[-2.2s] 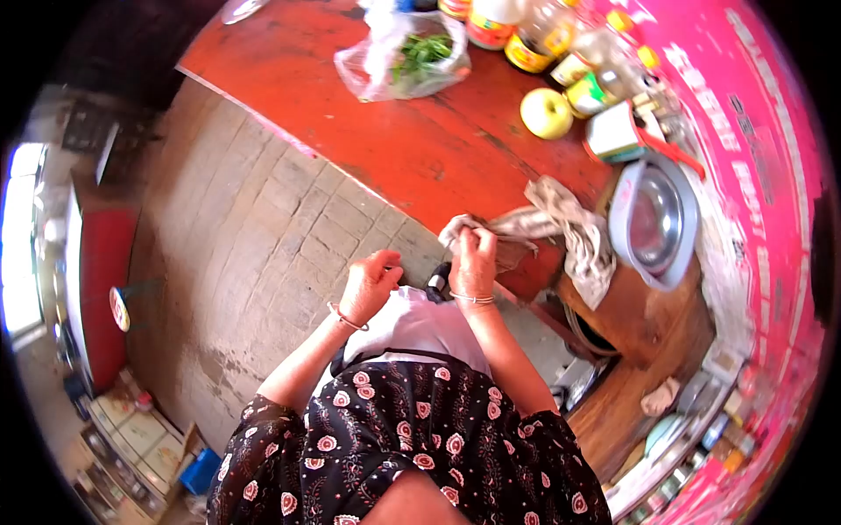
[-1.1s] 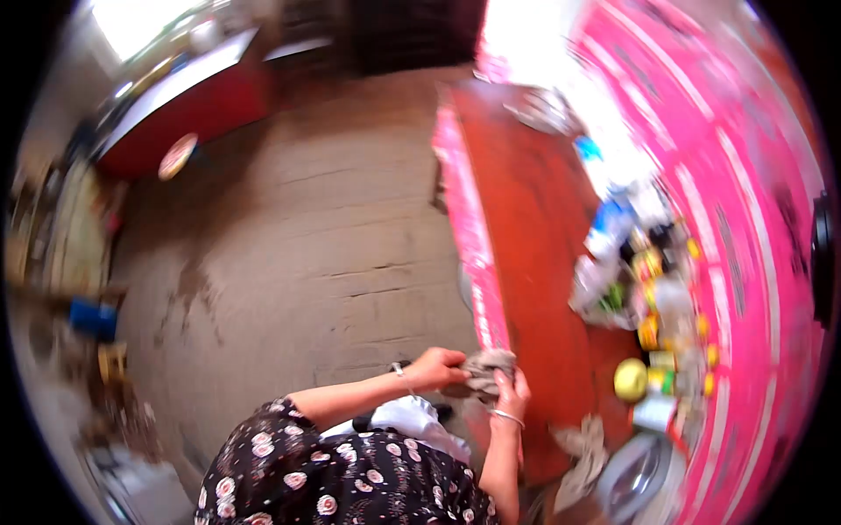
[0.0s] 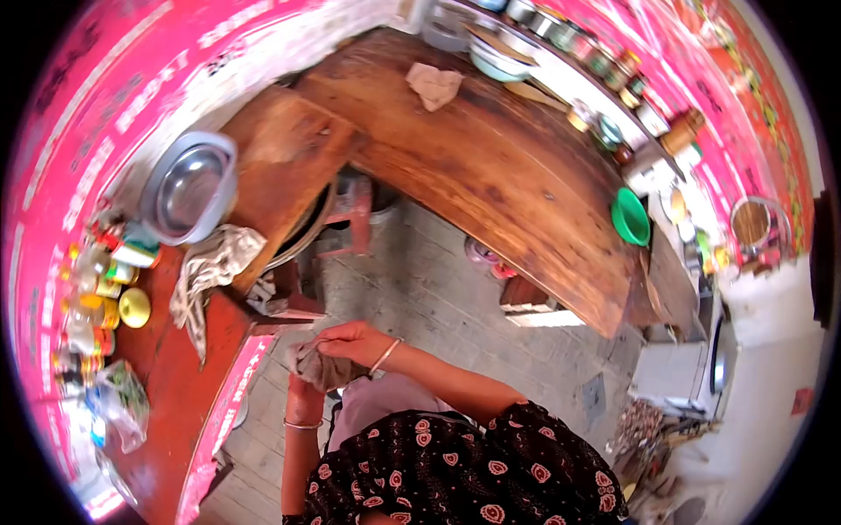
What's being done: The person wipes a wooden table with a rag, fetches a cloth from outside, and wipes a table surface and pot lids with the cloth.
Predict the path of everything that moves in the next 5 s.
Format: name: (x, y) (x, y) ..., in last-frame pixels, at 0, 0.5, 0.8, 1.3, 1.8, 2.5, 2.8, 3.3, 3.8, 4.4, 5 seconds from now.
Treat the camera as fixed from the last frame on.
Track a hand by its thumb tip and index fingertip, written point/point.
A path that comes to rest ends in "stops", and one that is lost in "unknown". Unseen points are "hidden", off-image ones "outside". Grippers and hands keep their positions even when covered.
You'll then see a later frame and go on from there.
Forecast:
gray-brown rag: (321, 364) (386, 330) (439, 334) (548, 325) (529, 229) (624, 309) (633, 308) (633, 278) (640, 287) hidden hidden
left hand: (297, 365)/(314, 342) (356, 317)/(378, 310) (409, 315)/(426, 315) (525, 301)/(539, 311) (516, 231)/(510, 220) (607, 316)/(620, 312) (617, 303)/(629, 296) (625, 282)/(637, 271) (622, 376)/(624, 376) (583, 430)/(582, 428) (602, 466)/(600, 464)
right hand: (323, 345)/(316, 345) (391, 316)/(379, 314) (455, 323)/(439, 319) (548, 330)/(550, 321) (576, 338)/(574, 336) (598, 370)/(593, 369) (606, 393)/(602, 392) (614, 415)/(609, 415) (603, 431)/(599, 430) (551, 492)/(547, 490) (585, 514)/(582, 512)

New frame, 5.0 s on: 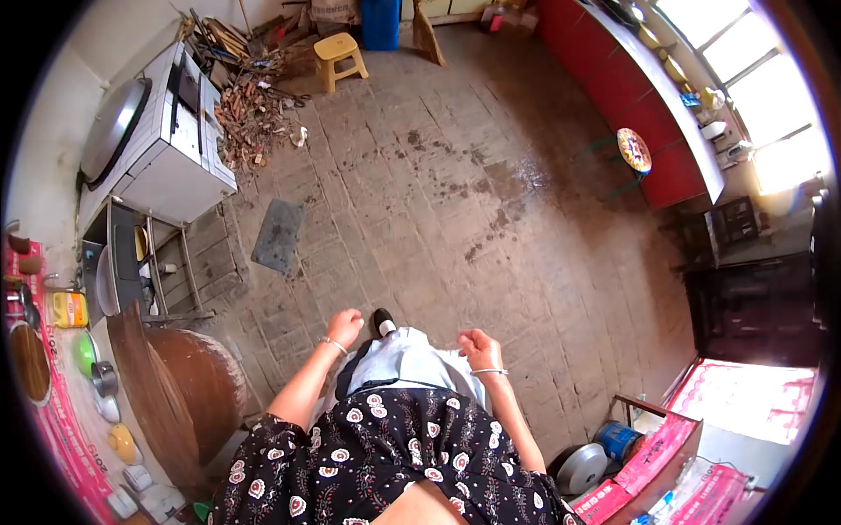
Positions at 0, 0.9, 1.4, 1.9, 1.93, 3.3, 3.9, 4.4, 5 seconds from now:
left hand: (361, 321)/(359, 316) (364, 176)/(362, 177) (347, 71)/(346, 73) (387, 17)/(385, 19) (388, 15)/(386, 18) outside outside outside outside
right hand: (461, 337)/(460, 336) (474, 108)/(473, 109) (440, 41)/(440, 37) (447, 15)/(444, 11) (449, 13)/(446, 9) outside outside outside outside

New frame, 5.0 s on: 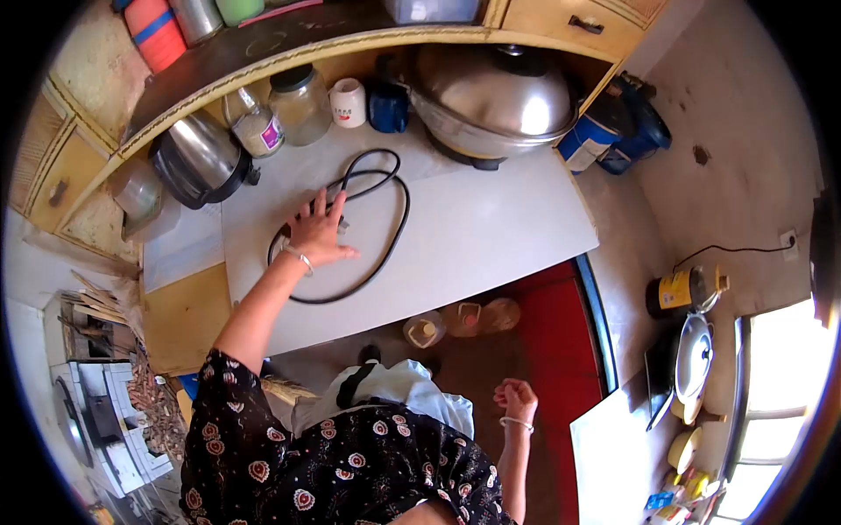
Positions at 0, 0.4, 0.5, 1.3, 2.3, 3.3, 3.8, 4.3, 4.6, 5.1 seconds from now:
black power cord: (344, 226) (358, 223) (361, 220) (361, 207) (376, 186) (376, 186) (359, 215) (367, 231) (362, 237) (330, 202)
steel electric pot with black handles: (481, 139) (481, 139) (481, 139) (481, 139) (484, 152) (507, 162) stops
domed steel pot lid with black knob: (491, 89) (491, 89) (491, 89) (491, 89) (490, 110) (506, 138) (540, 142) (659, 205) (665, 231) (671, 250)
left hand: (353, 254)/(341, 194) (345, 231)/(336, 197) (342, 227)/(333, 197) (339, 225)/(330, 211) (394, 65)/(396, 76) (390, 183)/(379, 162) (352, 237)/(333, 193) (343, 224)/(338, 197) (338, 245)/(338, 223) (275, 232)/(270, 210)
right hand: (508, 386)/(505, 382) (567, 208)/(569, 191) (547, 131)/(556, 104) (503, 56)/(517, 39) (575, 105)/(571, 113) (561, 109)/(575, 94) (586, 87)/(600, 90) (702, 191)/(699, 197) (706, 222)/(699, 226) (711, 246)/(704, 247)

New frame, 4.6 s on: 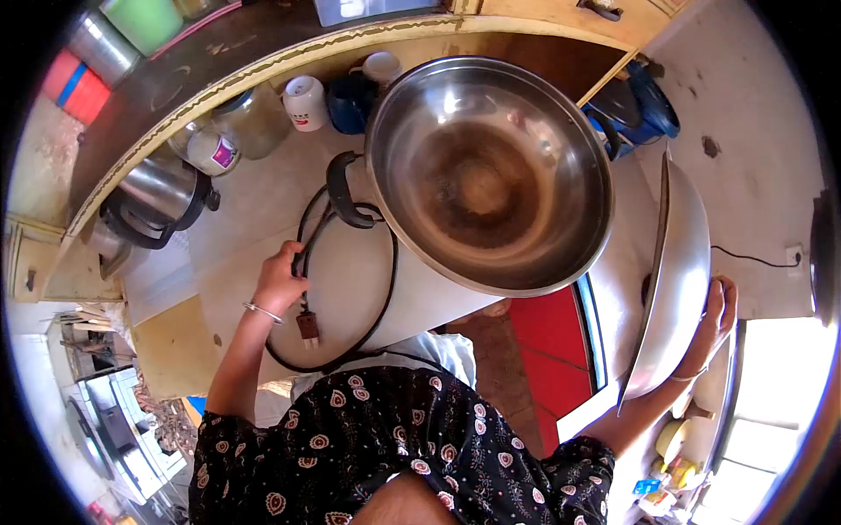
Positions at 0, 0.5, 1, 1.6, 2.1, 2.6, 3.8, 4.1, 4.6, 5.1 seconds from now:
black power cord: (326, 273) (270, 279) (456, 248) (499, 174) (501, 179) (520, 191) hidden hidden hidden hidden
steel electric pot with black handles: (488, 179) (488, 179) (488, 179) (488, 179) (488, 179) (488, 179) (399, 196) (395, 188) (467, 167) (470, 137)
domed steel pot lid with black knob: (670, 278) (672, 292) (668, 303) (659, 341) (662, 338) (665, 316) (481, 170) (469, 160) (482, 148) (494, 98)
left hand: (302, 281)/(302, 254) (222, 319)/(213, 291) (181, 291)/(188, 112) (500, 104)/(511, 82) (478, 164)/(497, 129) (472, 261)/(485, 248) (358, 184)/(352, 153) (370, 181)/(364, 162) (370, 145)/(367, 135) (350, 93)/(353, 87)
right hand: (719, 283)/(709, 282) (718, 300)/(710, 298) (712, 308)/(705, 310) (701, 354)/(696, 355) (703, 347)/(698, 347) (706, 322)/(701, 320) (524, 110)/(556, 101) (530, 126)/(557, 90) (616, 194)/(594, 196) (580, 126)/(572, 142)

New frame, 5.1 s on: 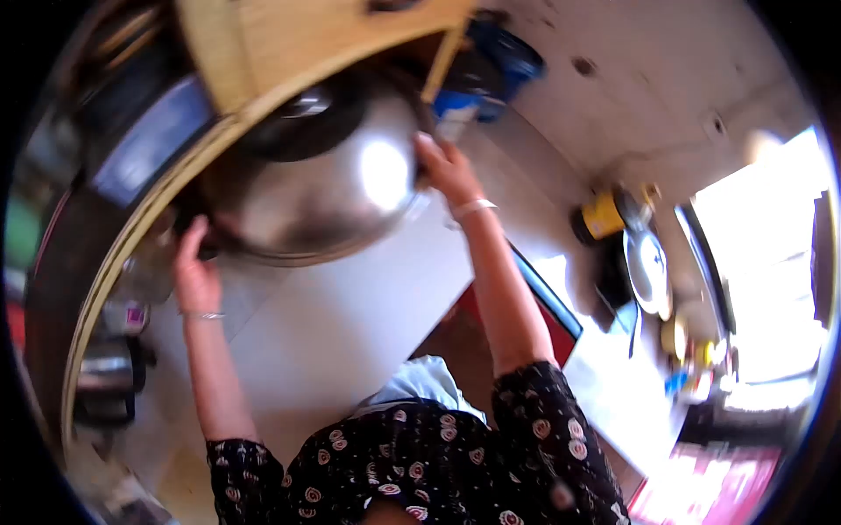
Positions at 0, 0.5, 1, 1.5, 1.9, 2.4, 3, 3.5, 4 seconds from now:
steel electric pot with black handles: (313, 210) (339, 193) (358, 223) hidden hidden hidden hidden hidden hidden
domed steel pot lid with black knob: (313, 164) (332, 158) (343, 171) hidden hidden hidden hidden hidden hidden
left hand: (193, 225)/(195, 215) (158, 213)/(176, 199) (394, 319)/(399, 310) (516, 440)/(515, 435) (521, 473)/(518, 470) (545, 478)/(542, 476) outside outside outside
right hand: (419, 135)/(423, 149) (430, 125)/(412, 142) (486, 349)/(473, 359) (540, 454)/(529, 454) (547, 487)/(537, 485) (510, 523)/(502, 520) outside outside outside

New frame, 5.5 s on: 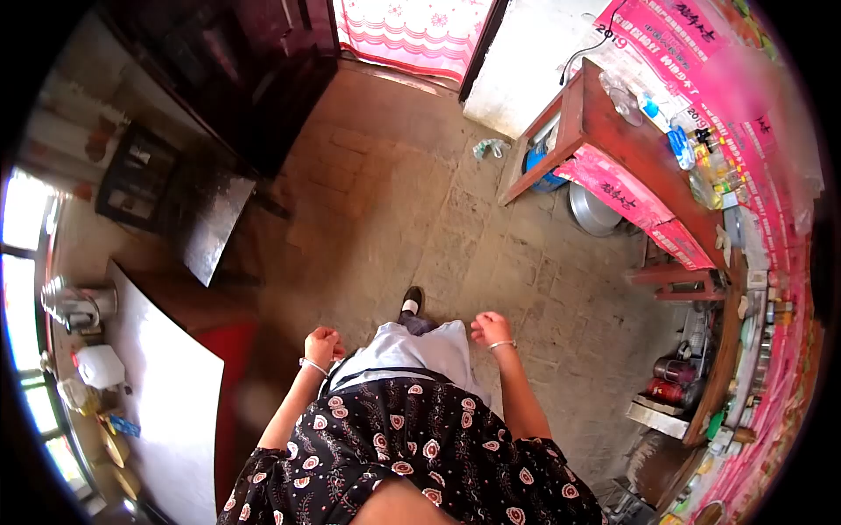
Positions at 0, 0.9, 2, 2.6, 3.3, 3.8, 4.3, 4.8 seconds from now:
small white plastic bag with green print: (488, 148) (488, 148) (488, 148) (488, 148) (485, 131) (536, 64) (633, 49) (609, 46)
left hand: (335, 333)/(338, 334) (335, 113)/(336, 116) (398, 120)/(399, 116) (406, 119)/(407, 114) (406, 116)/(407, 112) (407, 101)/(407, 101) (421, 69)/(418, 69) (472, 5)/(471, 1)
right hand: (477, 316)/(474, 318) (448, 125)/(446, 131) (473, 118)/(472, 123) (471, 144)/(473, 144) (477, 132)/(480, 135) (542, 71)/(545, 72) (628, 52)/(633, 53) (594, 50)/(597, 52)

